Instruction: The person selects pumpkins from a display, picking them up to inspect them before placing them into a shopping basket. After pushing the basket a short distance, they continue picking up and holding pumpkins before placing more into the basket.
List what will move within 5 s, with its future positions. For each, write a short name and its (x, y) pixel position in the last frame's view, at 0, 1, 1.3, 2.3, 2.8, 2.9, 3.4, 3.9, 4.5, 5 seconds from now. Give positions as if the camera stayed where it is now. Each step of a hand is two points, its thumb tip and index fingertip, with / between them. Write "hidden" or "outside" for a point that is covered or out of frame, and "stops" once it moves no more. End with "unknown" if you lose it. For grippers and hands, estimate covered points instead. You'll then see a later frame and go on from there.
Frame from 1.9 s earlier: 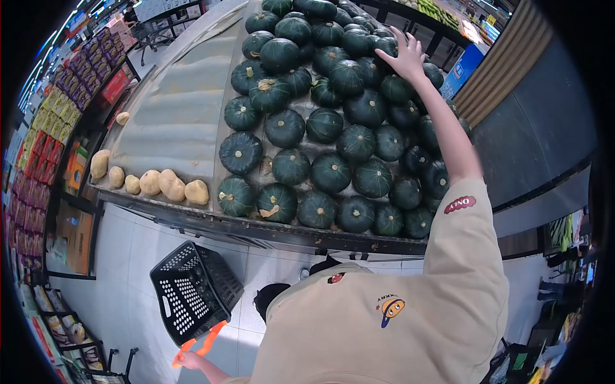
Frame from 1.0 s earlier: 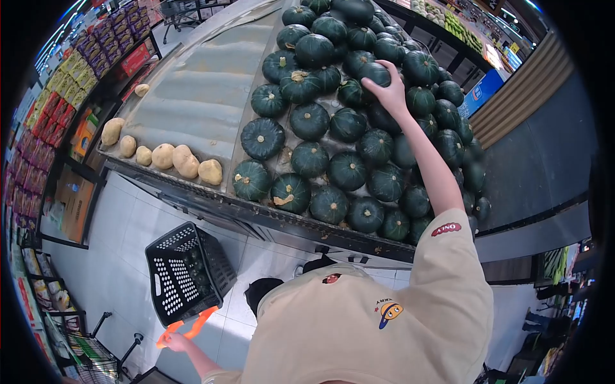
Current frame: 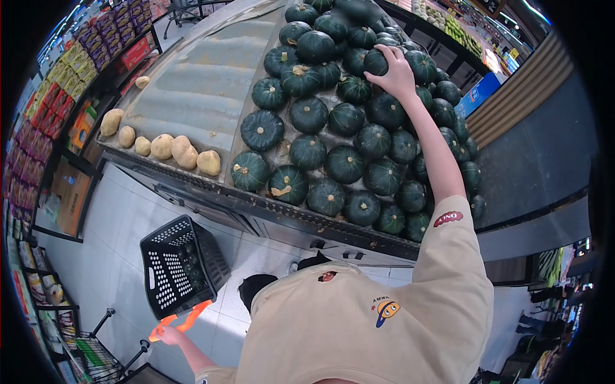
black shopping basket with orange handle: (184, 267) (183, 267) (181, 267) (173, 271) (167, 274) (166, 276) (168, 284) (150, 296) (146, 295) hidden
small dark green pumpkin: (377, 62) (373, 76) stops
green pumpkin with a tan patch: (300, 81) (300, 81) (297, 80) (311, 76) (285, 79) (268, 90) (189, 213) (192, 274) (191, 282) (218, 277)
right hand: (369, 72)/(377, 47) (356, 70)/(368, 47) (292, 95)/(297, 63) (319, 64)/(306, 65) (264, 101)/(289, 60) (248, 113)/(265, 69) (182, 236)/(177, 201) (175, 280)/(181, 265) (187, 291)/(184, 276) (217, 283)/(214, 270)

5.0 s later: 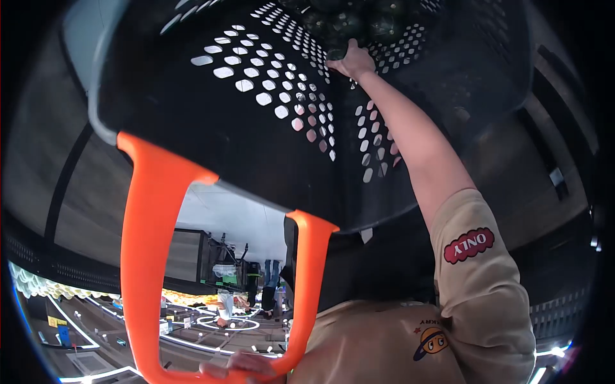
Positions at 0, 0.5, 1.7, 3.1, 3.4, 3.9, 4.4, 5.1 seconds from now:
black shopping basket with orange handle: hidden hidden (456, 355) (400, 330) (403, 338) (403, 350) (404, 349) (403, 340)
round dark green pumpkin: hidden hidden hidden (416, 323) (416, 323) (416, 323) (416, 326) (387, 356)
right hand: (326, 67)/(351, 45) (327, 58)/(353, 50) (386, 246)/(383, 242) (324, 272)/(322, 267) (312, 261)/(309, 258) (380, 328)/(380, 328) (412, 339)/(413, 346) (375, 376)/(389, 377)

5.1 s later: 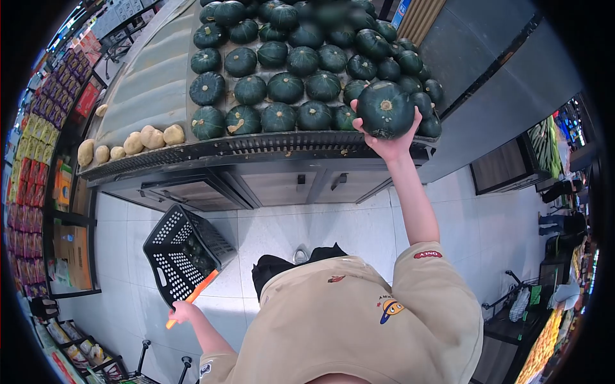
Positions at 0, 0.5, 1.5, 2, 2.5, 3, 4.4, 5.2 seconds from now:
black shopping basket with orange handle: (187, 254) (188, 254) (181, 256) (177, 254) (170, 240) (159, 176) stops
round dark green pumpkin: (385, 109) (366, 113) (379, 70) stops
green pumpkin with light stripes: hidden hidden hidden outside outside outside outside (216, 77)
left hand: (175, 305)/(171, 310) (175, 305)/(172, 310) (174, 306)/(172, 311) (174, 306)/(172, 310) (180, 294)/(180, 306) (173, 54)/(175, 44) outside (204, 75)/(213, 76)
right hand: (417, 104)/(370, 87) (356, 130)/(373, 95) (368, 81)/(389, 56) (346, 63)/(349, 49) (272, 91)/(271, 84) (280, 114)/(283, 101) (282, 112)/(290, 100) (251, 86)/(250, 59)

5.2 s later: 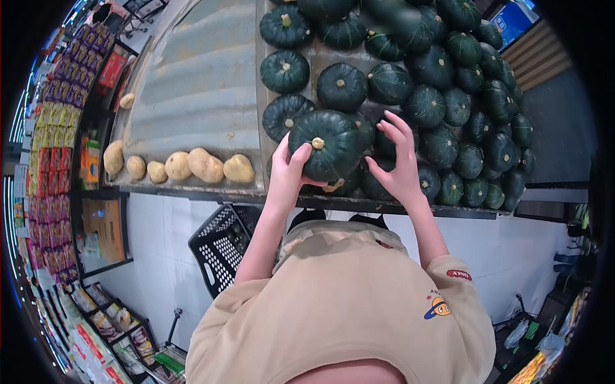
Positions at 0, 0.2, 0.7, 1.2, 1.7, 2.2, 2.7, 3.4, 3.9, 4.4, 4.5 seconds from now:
black shopping basket with orange handle: (221, 248) (221, 248) (221, 248) (221, 248) (221, 248) (221, 248) (221, 248) (202, 303) (230, 268) (250, 261) (241, 262)
green pumpkin with light stripes: (326, 145) (331, 162) (392, 161) (399, 165) (378, 205) (324, 287) (260, 298) (235, 276) (236, 235) (241, 229) (241, 230)
left hand: (308, 143)/(314, 130) (310, 156)/(318, 147) (368, 173)/(370, 164) (388, 184)/(378, 155) (378, 217)/(358, 188) (309, 292)/(305, 273) (241, 326)/(229, 327) (223, 330)/(222, 336) (230, 334)/(230, 342) stops
right hand: (372, 158)/(382, 123) (359, 173)/(359, 137) (392, 178)/(394, 152) (413, 164)/(397, 161) (390, 214)/(379, 201) (346, 312)/(309, 257) (261, 302)/(258, 285) (237, 285)/(234, 266) (242, 242)/(236, 225) (248, 234)/(236, 221) (248, 235)/(238, 224)

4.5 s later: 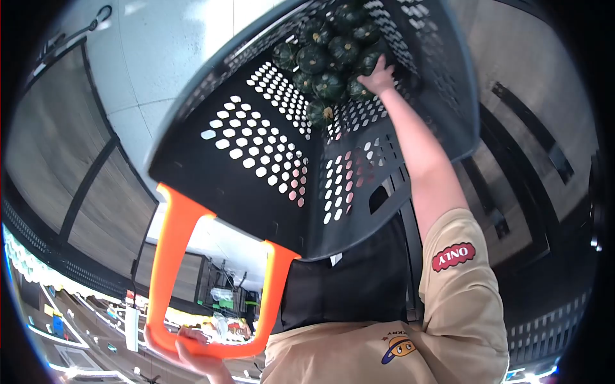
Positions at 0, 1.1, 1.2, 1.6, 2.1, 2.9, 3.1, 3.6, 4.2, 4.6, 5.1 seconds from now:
black shopping basket with orange handle: (322, 130) (333, 120) (342, 115) (330, 147) (271, 196) (242, 232) (247, 238) (262, 258) (277, 283) (292, 296) (296, 296)
left hand: (176, 337)/(147, 323) (230, 357)/(209, 343) (230, 345)/(206, 332) (229, 345)/(210, 328) (195, 330)/(184, 317) (150, 317)/(143, 311) (172, 324)/(170, 322) (235, 336)/(238, 336) (265, 331)/(267, 329) (271, 330)/(273, 327) (263, 333)/(265, 328)
right hand: (359, 77)/(385, 53) (234, 340)/(240, 325) (238, 326)/(243, 312) (240, 341)/(247, 322) (206, 332)/(210, 321) (142, 312)/(139, 298) (163, 323)/(155, 309) (224, 335)/(211, 322) (255, 330)/(248, 323) (264, 327)/(259, 321) (259, 327)/(258, 321)

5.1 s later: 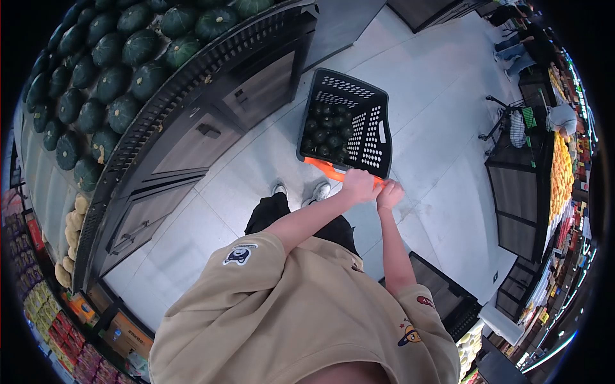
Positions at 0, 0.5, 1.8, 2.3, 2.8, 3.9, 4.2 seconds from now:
black shopping basket with orange handle: (345, 123) (351, 101) (348, 82) (320, 65) stops
round dark green pumpkin: hidden hidden outside outside outside (135, 30) (125, 46)
left hand: (377, 185)/(364, 188) (391, 164)/(378, 164) (285, 124)/(283, 115) (185, 22)/(165, 7) outside (128, 37)/(118, 27) (106, 51)/(116, 44)
right hand: (390, 180)/(384, 183) (401, 155)/(395, 159) (423, 106)/(420, 112) (324, 70)/(323, 60) (283, 75)/(283, 67) (202, 21)/(201, 13) outside

